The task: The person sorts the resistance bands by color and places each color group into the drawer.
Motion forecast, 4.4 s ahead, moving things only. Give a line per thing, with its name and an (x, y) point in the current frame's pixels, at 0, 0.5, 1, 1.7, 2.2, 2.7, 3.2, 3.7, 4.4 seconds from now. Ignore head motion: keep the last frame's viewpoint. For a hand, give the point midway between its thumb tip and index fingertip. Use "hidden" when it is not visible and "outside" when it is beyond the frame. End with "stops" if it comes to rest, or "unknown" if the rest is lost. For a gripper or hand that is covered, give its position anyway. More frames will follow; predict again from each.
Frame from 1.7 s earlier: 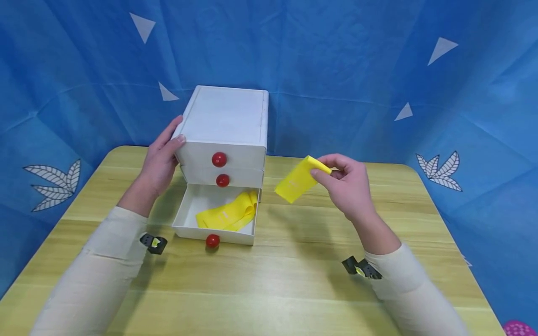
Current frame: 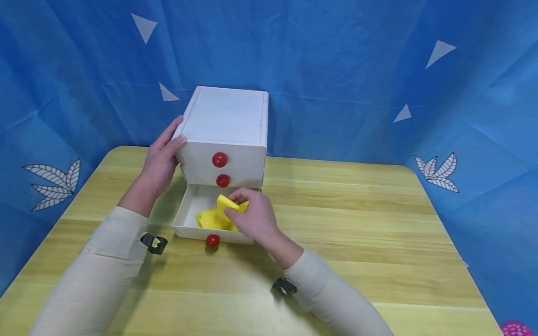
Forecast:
white drawer with red knob: (214, 228) (214, 228) (214, 228) (214, 228) (214, 228) (215, 226) (219, 216) (222, 205) (224, 195)
right hand: (229, 205) (244, 209) (230, 238) (211, 246) (211, 244) (212, 238) (217, 227) (220, 214) (224, 200)

